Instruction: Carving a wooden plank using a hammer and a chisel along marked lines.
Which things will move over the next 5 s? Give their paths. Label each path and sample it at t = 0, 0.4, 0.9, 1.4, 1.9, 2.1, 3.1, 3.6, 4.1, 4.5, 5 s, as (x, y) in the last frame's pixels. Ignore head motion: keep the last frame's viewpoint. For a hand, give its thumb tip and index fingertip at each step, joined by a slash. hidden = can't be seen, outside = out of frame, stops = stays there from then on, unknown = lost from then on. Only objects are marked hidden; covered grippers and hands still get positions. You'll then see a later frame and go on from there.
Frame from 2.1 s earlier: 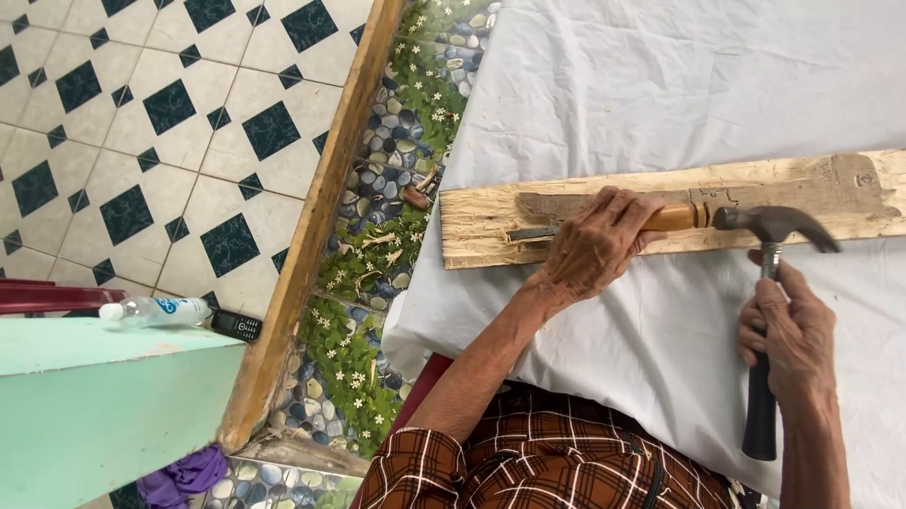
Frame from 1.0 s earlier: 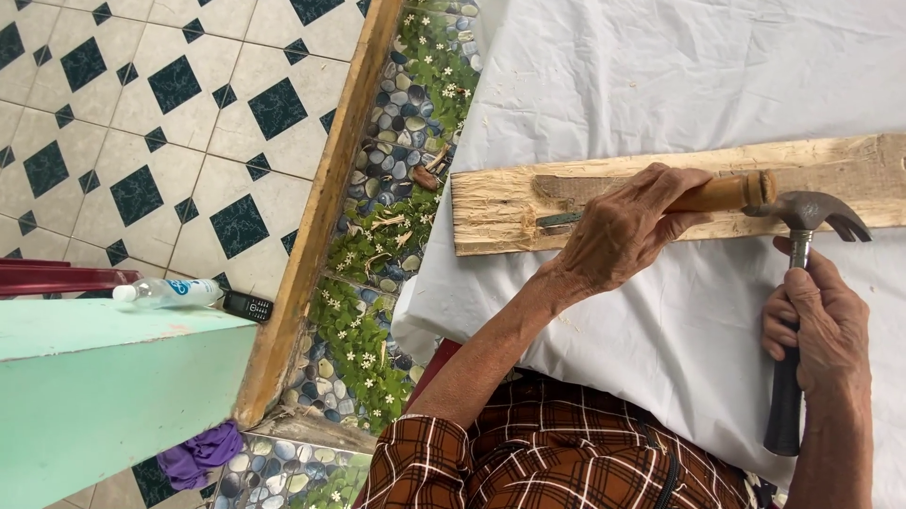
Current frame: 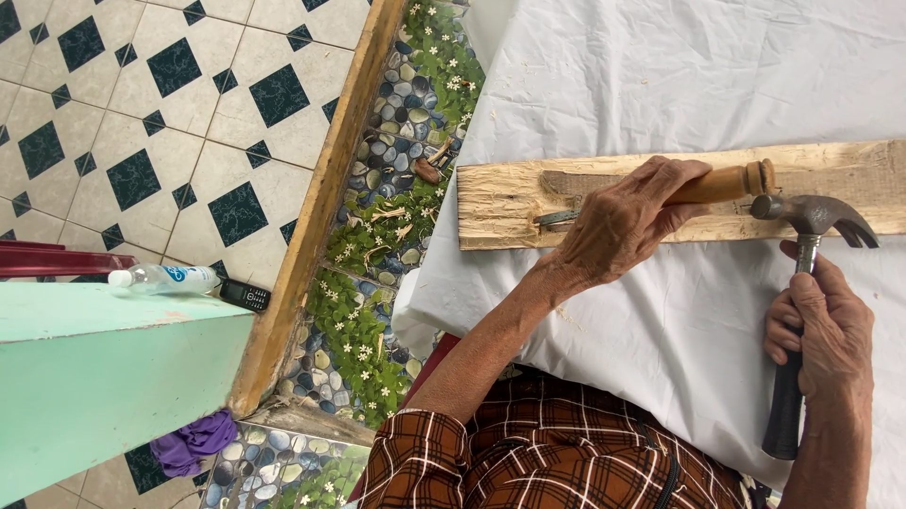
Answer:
claw hammer with black grip: (801, 293) (801, 293) (801, 294) (803, 294) (801, 295) (801, 295) (799, 295) (798, 292) (801, 296) (817, 281) (832, 286)
chisel with wooden handle: (665, 195) (664, 201) (683, 224) (685, 229) (675, 219) (678, 220) (660, 206) (657, 197) (649, 199) (639, 203) (637, 204)
left hand: (698, 209)/(704, 175) (694, 210)/(702, 180) (726, 241)/(734, 210) (737, 251)/(748, 214) (721, 238)/(731, 195) (724, 238)/(737, 193) (713, 214)/(714, 175) (711, 202)/(712, 163) (708, 206)/(697, 176) (703, 207)/(689, 179) (699, 206)/(686, 177)
right hand: (795, 272)/(784, 243) (796, 272)/(783, 245) (797, 274)/(785, 253) (797, 274)/(785, 254) (796, 274)/(783, 246) (796, 274)/(784, 246) (795, 273)/(783, 244) (794, 270)/(783, 243) (800, 271)/(790, 249) (808, 253)/(792, 220) (831, 254)/(815, 225)

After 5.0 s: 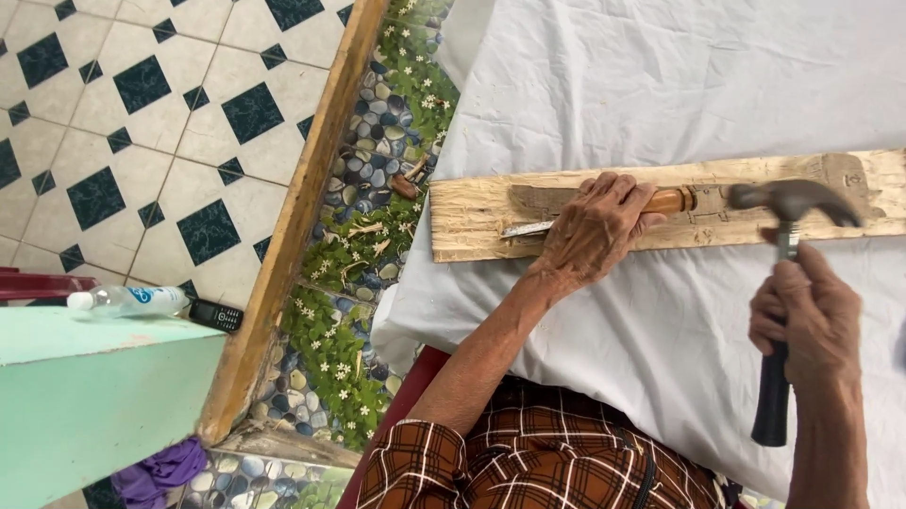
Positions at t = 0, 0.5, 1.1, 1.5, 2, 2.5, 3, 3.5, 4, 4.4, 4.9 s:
claw hammer with black grip: (783, 286) (805, 279) (771, 289) (771, 289) (749, 294) (749, 296) (747, 294) (757, 284) (778, 287) (781, 279) (787, 273)
left hand: (662, 215)/(649, 188) (660, 214)/(647, 193) (658, 213)/(646, 190) (657, 215)/(643, 191) (654, 218)/(646, 191) (667, 221)/(669, 194) (658, 216)/(662, 189) (656, 218)/(650, 186) stops
right hand: (780, 256)/(765, 230) (797, 251)/(785, 235) (766, 260)/(749, 237) (770, 258)/(751, 234) (744, 265)/(731, 249) (742, 271)/(730, 247) (742, 271)/(730, 248) (756, 263)/(754, 249) (776, 252)/(758, 227) (777, 247)/(763, 227) (781, 246)/(771, 220)

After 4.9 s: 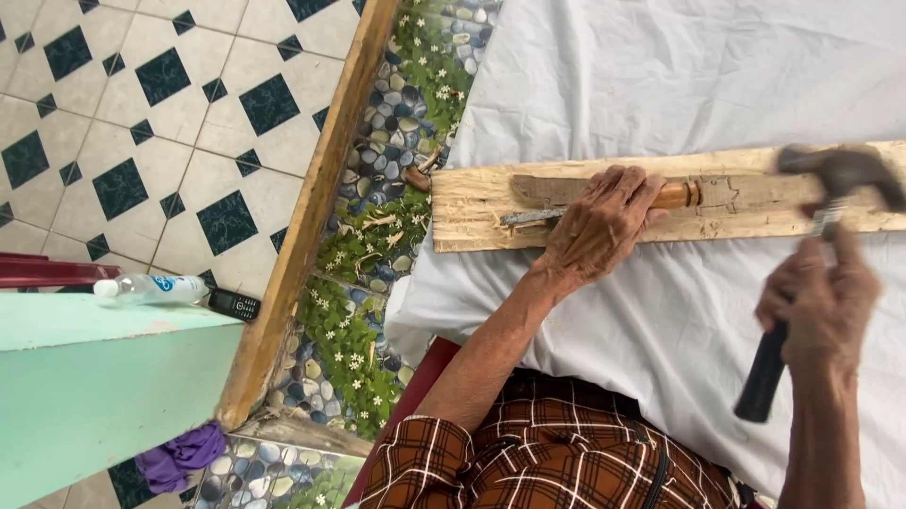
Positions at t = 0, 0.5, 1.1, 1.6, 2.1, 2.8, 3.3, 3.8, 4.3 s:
claw hammer with black grip: (807, 266) (760, 273) (766, 281) (767, 281) (767, 279) (768, 280) (767, 277) (763, 286) (800, 294)
chisel with wooden handle: (609, 206) (604, 203) (512, 189) (460, 229) (482, 215) (521, 165) (530, 160) (633, 225) (625, 222)
left hand: (663, 205)/(658, 176) (652, 201)/(653, 171) (555, 187)/(544, 179) (492, 227)/(494, 206) (513, 232)/(492, 195) (498, 146)/(531, 151) (533, 144)/(536, 135) (689, 244)/(671, 212) (678, 225)/(657, 219)
right hand: (801, 238)/(791, 211) (753, 244)/(740, 226) (749, 251)/(739, 251) (751, 249)/(737, 246) (752, 248)/(735, 244) (753, 249)/(737, 245) (752, 248)/(736, 243) (754, 252)/(735, 248) (820, 281)/(812, 267)

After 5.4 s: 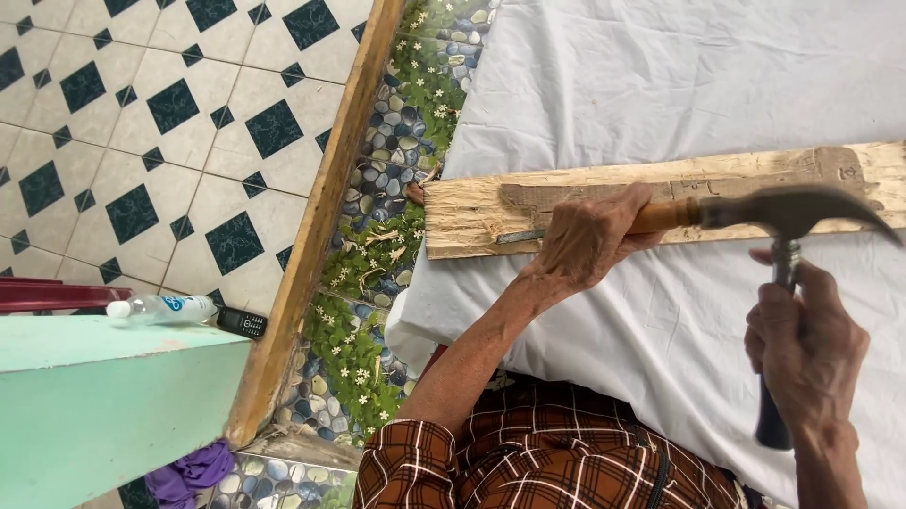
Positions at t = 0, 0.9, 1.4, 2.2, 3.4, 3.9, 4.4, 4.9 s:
claw hammer with black grip: (783, 294) (820, 301) (752, 314) (819, 353) (795, 352) stops
chisel with wooden handle: (609, 223) (601, 223) (600, 223) (426, 188) (425, 208) (439, 203) (433, 208) (430, 207)
long wooden plank: (835, 188) (835, 188) (835, 188) (898, 192) (843, 206) (847, 188) (848, 188) (850, 178)
left hand: (665, 225)/(643, 210) (665, 231)/(638, 213) (651, 219)/(636, 210) (458, 192)/(438, 187) (451, 197)/(447, 196) (458, 195)/(449, 185) (451, 191)/(442, 188) (458, 192)/(449, 185)
right hand: (802, 295)/(807, 270) (815, 282)/(792, 266) (747, 297)/(731, 277) (790, 354)/(785, 338) (824, 453)/(788, 409) unknown

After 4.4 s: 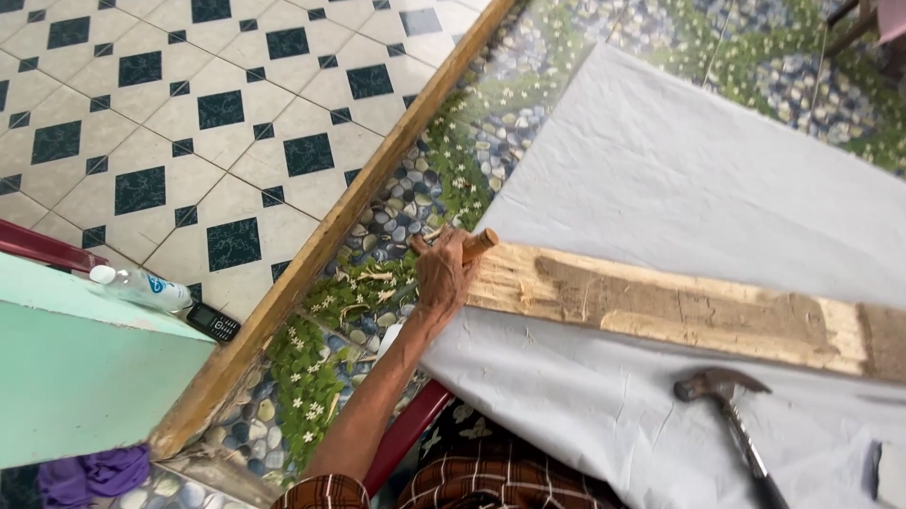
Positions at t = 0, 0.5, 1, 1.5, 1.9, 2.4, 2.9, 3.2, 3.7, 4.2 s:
chisel with wooden handle: (453, 262) (448, 260) (454, 260) (458, 260) (459, 261) (460, 258) (461, 256) (509, 242) (540, 242) (543, 257)
left hand: (473, 251)/(465, 247) (475, 254)/(470, 245) (478, 257)/(472, 245) (480, 259)/(474, 245) (479, 262)/(472, 245) (480, 260)/(472, 247) (493, 248)/(482, 237) (534, 259)/(541, 245) (563, 241)/(554, 259) (577, 257)/(566, 251)
right hand: outside (535, 295)/(535, 287) (530, 294)/(536, 289) (535, 290)/(538, 293) (536, 293)/(536, 293) (530, 288)/(536, 292) (627, 344)/(623, 327) (624, 341)/(623, 323) (622, 341)/(624, 322) (669, 381)/(676, 356)

